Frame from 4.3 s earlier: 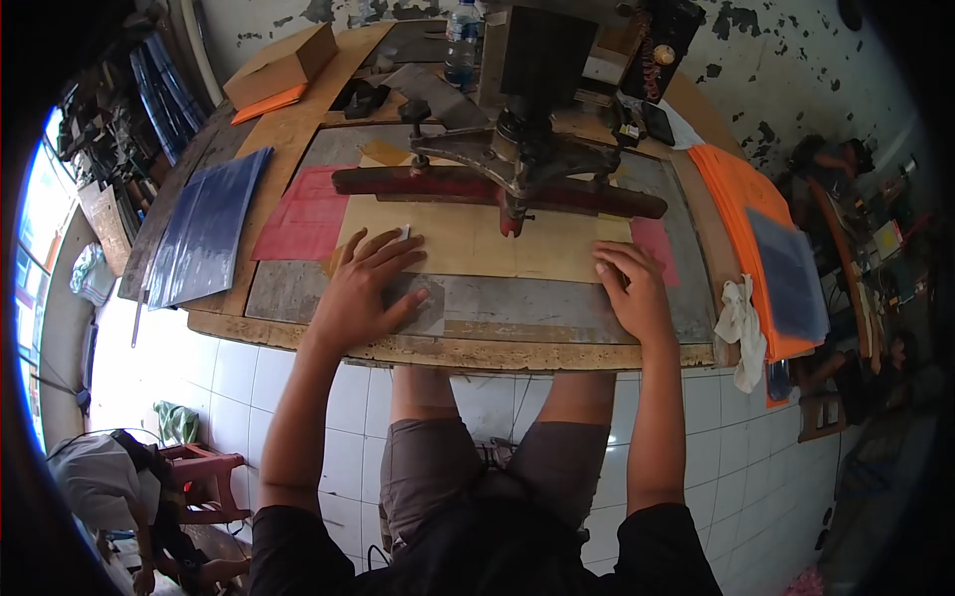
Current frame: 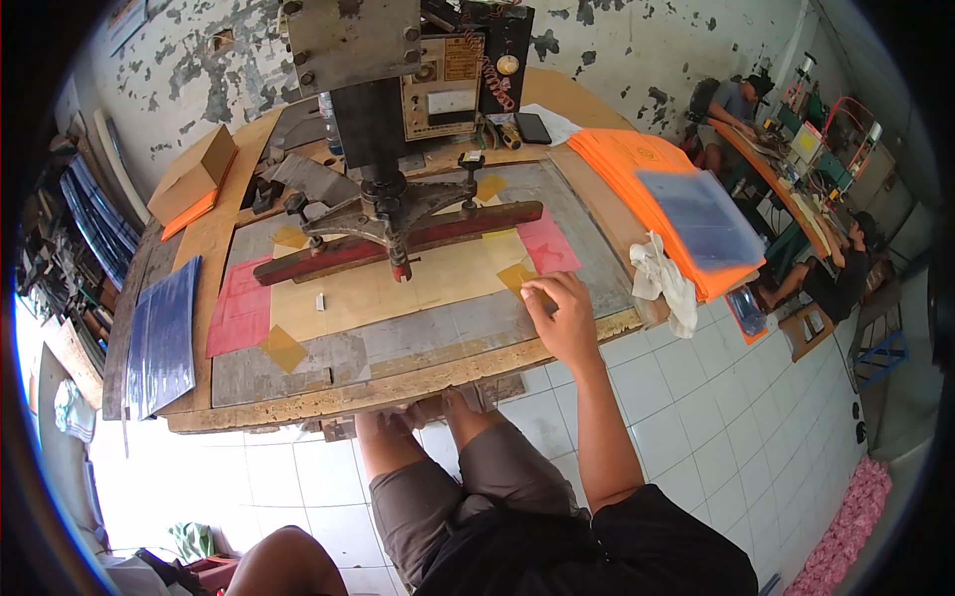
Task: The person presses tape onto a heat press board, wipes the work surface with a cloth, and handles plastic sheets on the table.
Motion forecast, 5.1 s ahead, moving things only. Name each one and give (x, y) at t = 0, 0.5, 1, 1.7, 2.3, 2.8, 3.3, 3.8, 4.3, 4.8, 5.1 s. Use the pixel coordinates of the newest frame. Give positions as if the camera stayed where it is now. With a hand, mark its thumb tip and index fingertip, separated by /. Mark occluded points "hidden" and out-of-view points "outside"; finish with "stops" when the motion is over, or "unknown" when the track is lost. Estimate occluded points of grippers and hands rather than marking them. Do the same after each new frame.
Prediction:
clear plastic sheet: (436, 340) (436, 340) (436, 340) (416, 306) stops

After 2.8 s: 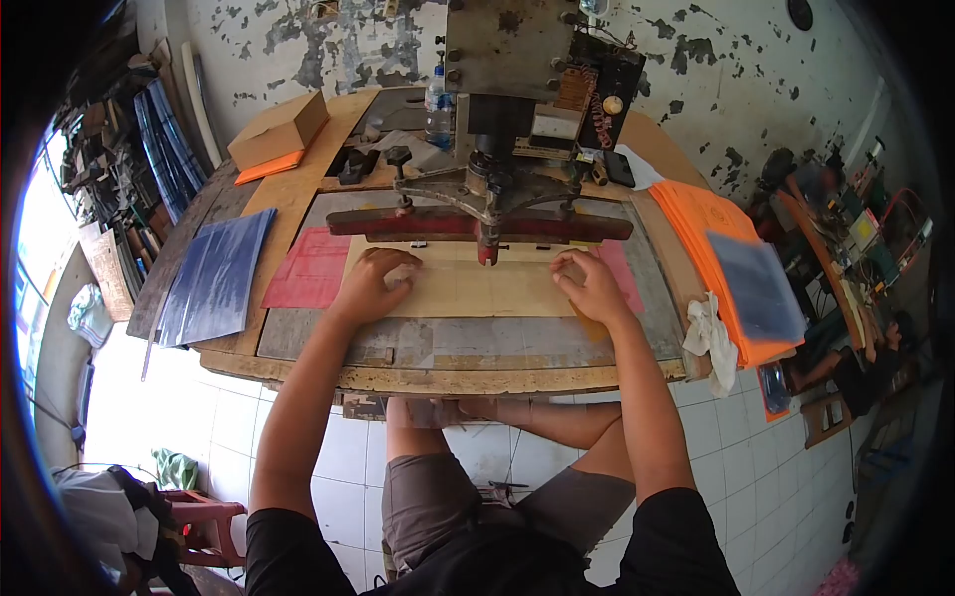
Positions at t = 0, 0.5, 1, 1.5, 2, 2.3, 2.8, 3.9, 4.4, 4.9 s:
left hand: (408, 282)/(415, 266) (434, 294)/(441, 272) (422, 277)/(418, 269) (427, 292)/(423, 284) (433, 294)/(428, 285) (431, 294)/(428, 281) (431, 294)/(427, 282) (414, 307)/(414, 294) (345, 356)/(340, 332) (346, 355)/(339, 332)
right hand: (557, 278)/(556, 267) (528, 296)/(519, 272) (570, 273)/(565, 264) (554, 285)/(553, 280) (551, 286)/(551, 279) (553, 285)/(552, 277) (553, 286)/(551, 277) (617, 236)/(616, 243) (626, 194)/(633, 176) (622, 191)/(632, 177)

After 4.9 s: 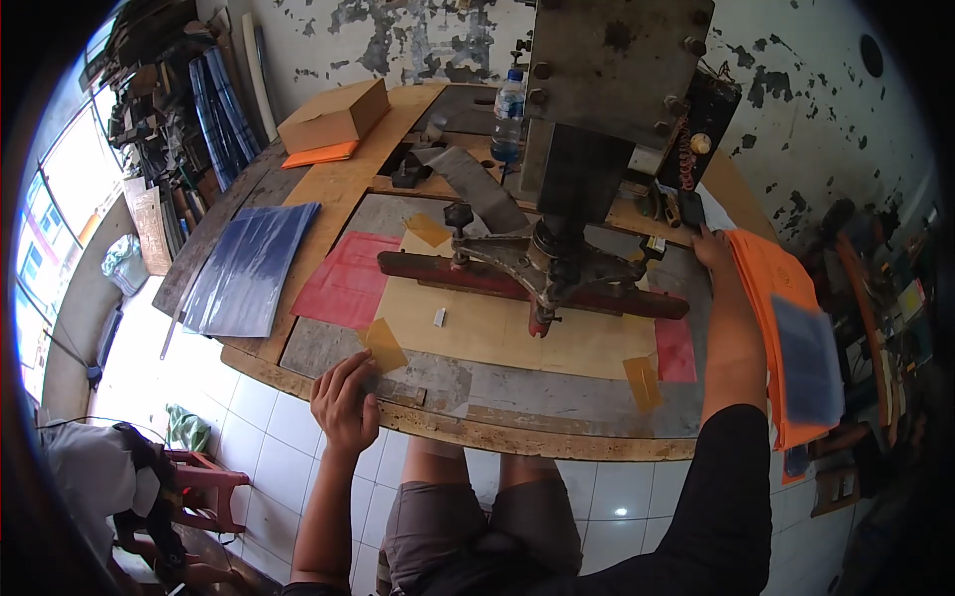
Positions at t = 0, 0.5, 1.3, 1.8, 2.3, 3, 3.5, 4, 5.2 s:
left hand: (374, 392)/(369, 365) (374, 393)/(370, 368) (378, 425)/(348, 399) (385, 420)/(346, 399) (390, 421)/(345, 399) unknown
right hand: (693, 235)/(705, 220) (704, 240)/(717, 223) (681, 463)/(701, 429) (674, 464)/(695, 433) (675, 464)/(695, 434) (675, 463)/(695, 433) (691, 454)/(699, 428) (692, 267)/(702, 251) (710, 303)/(723, 280)

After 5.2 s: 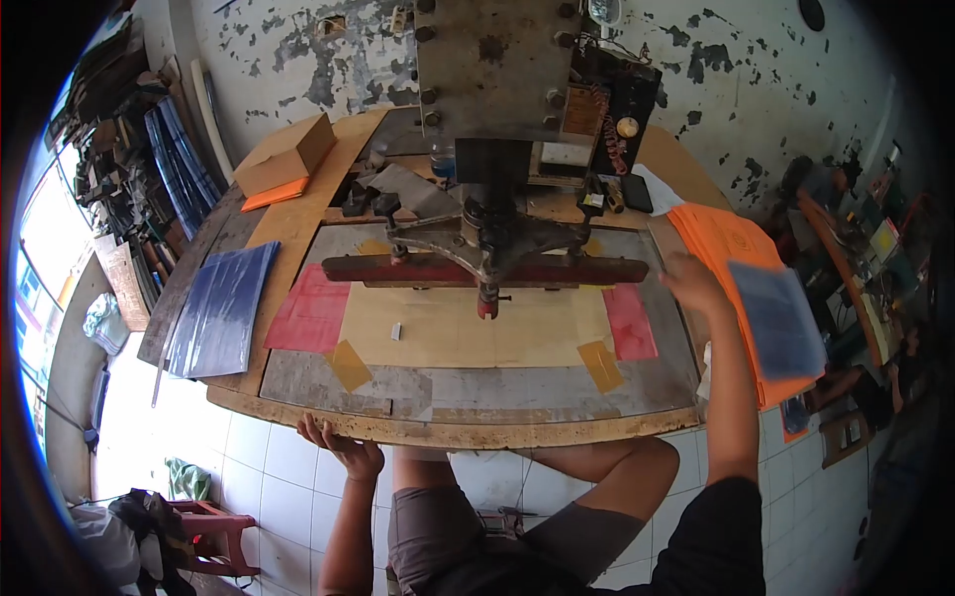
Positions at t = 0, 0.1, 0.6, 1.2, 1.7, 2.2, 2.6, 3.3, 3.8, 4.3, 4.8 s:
white cloth: (704, 378) (704, 378) (751, 399) (751, 383) (745, 381) (611, 417) (631, 384) (508, 350) (466, 352) (605, 383) (559, 378)
left hand: (364, 432)/(325, 418) (359, 438)/(326, 418) (493, 404)/(487, 360) (511, 413)/(497, 365) (519, 445)/(509, 395) (468, 443)/(462, 398) (463, 445)/(457, 402) (465, 445)/(457, 403) (463, 444)/(456, 400) (464, 445)/(455, 399) (468, 450)/(455, 404)
right hand: (661, 278)/(672, 254) (678, 323)/(692, 295) (700, 373)/(727, 351) (698, 373)/(722, 353) (707, 376)/(717, 359) (572, 430)/(562, 405) (558, 401)/(556, 371) (458, 374)/(454, 346) (447, 363)/(441, 343) (576, 388)/(568, 362) (533, 377)/(521, 353)

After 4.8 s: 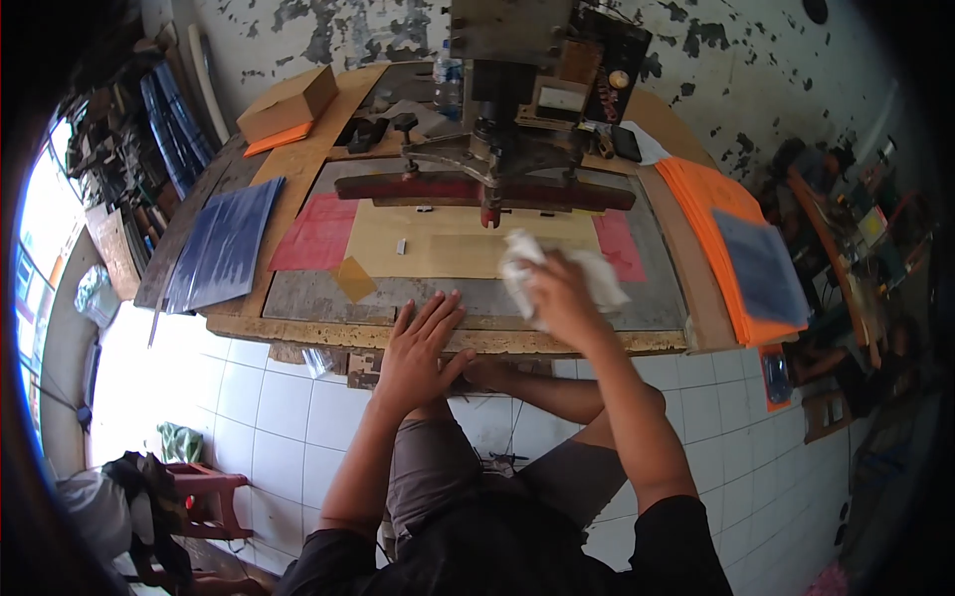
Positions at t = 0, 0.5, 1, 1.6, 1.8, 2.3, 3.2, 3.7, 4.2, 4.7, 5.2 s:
white cloth: (558, 274) (484, 266) (688, 276) (697, 278) stops
clear plastic sheet: (488, 288) (488, 288) (488, 288) (488, 288) (486, 288) (503, 296) (604, 262) (774, 263) (761, 267) stops
left hand: (470, 354)/(458, 308) (468, 354)/(457, 309) (466, 359)/(459, 313) (440, 413)/(433, 381) (431, 411)/(424, 380) (405, 292)/(402, 256) (405, 286)/(411, 284) (402, 279)/(407, 285) (404, 279)/(409, 284) (403, 281)/(408, 284) (272, 212)/(270, 209)
right hand: (531, 289)/(519, 266) (470, 288)/(455, 270) (692, 284)/(689, 261) (551, 300)/(555, 265) (544, 303)/(544, 270) (609, 283)/(610, 271) (710, 256)/(713, 244) (825, 276)/(829, 271) (753, 282)/(764, 271) (745, 285)/(755, 273) (646, 302)/(654, 282)

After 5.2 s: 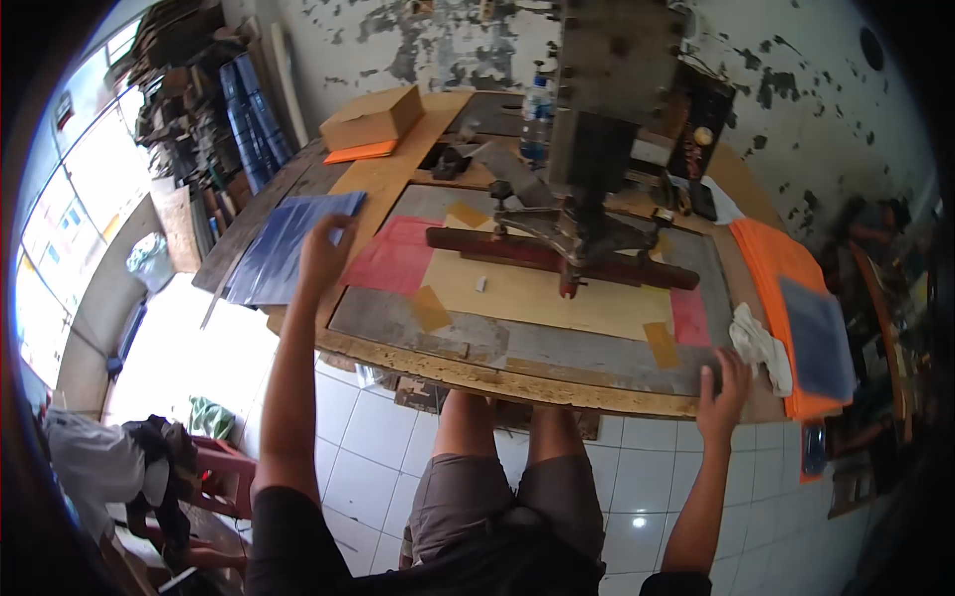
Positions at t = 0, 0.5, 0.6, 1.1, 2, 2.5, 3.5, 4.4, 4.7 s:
left hand: (353, 228)/(351, 225) (355, 214)/(337, 202) (355, 218)/(338, 204) (355, 221)/(342, 206) (344, 218)/(341, 210) (332, 263)/(322, 248) (324, 289)/(317, 285) stops

